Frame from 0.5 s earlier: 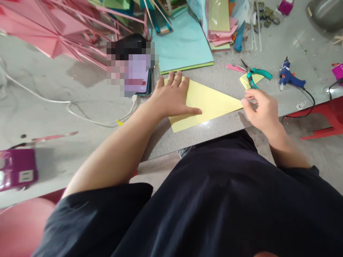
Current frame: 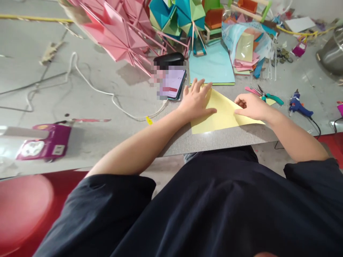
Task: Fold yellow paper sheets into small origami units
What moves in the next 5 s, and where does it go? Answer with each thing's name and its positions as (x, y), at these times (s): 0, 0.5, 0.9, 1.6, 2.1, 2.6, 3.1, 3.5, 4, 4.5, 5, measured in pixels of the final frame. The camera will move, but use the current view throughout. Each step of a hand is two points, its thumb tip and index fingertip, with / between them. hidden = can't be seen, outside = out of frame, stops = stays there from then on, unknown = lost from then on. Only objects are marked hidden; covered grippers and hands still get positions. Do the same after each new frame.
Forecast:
large yellow paper sheet: (222, 113) (229, 100) (229, 119) (219, 108) (222, 112) (225, 111) (224, 111) (229, 106) (229, 109) (225, 109) (226, 111)
left hand: (215, 110)/(211, 82) (205, 93)/(210, 94) (204, 112)/(208, 117) (208, 133)/(212, 121) (214, 142)/(217, 124) (204, 122)/(207, 125) (209, 129)/(212, 118) (213, 135)/(218, 127) (214, 137)/(221, 129) (215, 134)/(214, 118) (216, 145)/(214, 122)
right hand: (236, 112)/(234, 109) (239, 118)/(242, 114) (221, 112)/(224, 90) (224, 99)/(225, 107) (228, 106)/(230, 115) (232, 115)/(233, 118) (223, 114)/(233, 116) (220, 119)/(208, 109) (219, 126)/(207, 113) (218, 126)/(207, 111) (218, 126)/(207, 110)

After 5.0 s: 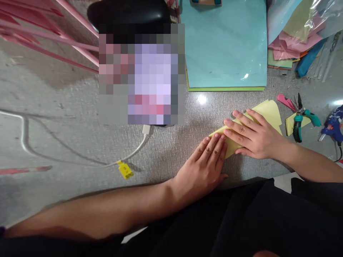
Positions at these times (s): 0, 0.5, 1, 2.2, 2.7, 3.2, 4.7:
left hand: (226, 170)/(226, 143) (225, 170)/(225, 143) (226, 168)/(225, 145) (224, 168)/(222, 144) (222, 166)/(221, 144) (220, 166)/(220, 143) (225, 157)/(217, 134)
right hand: (232, 152)/(219, 131) (231, 151)/(220, 125) (227, 150)/(217, 123) (239, 135)/(253, 95) (247, 125)/(248, 101) (242, 124)/(253, 99) (241, 121)/(250, 104)

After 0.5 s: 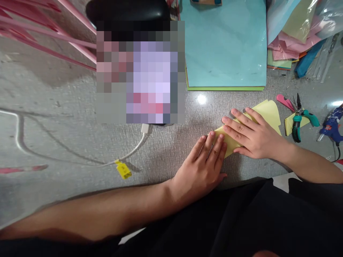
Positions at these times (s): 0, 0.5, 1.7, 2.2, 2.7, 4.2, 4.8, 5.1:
large yellow paper sheet: (243, 130) (243, 131) (244, 131) (243, 129) (243, 127) (245, 130) (236, 144) (236, 143)
left hand: (224, 170)/(225, 143) (226, 168)/(224, 145) (224, 168)/(221, 144) (222, 166)/(220, 144) (219, 166)/(219, 143) (225, 157)/(217, 134) (224, 161)/(220, 130) (226, 160)/(216, 135)
right hand: (230, 151)/(220, 125) (226, 150)/(217, 122) (239, 134)/(252, 95) (247, 125)/(248, 101) (241, 124)/(252, 99) (241, 120)/(250, 104) (227, 140)/(224, 127) (234, 136)/(234, 125)

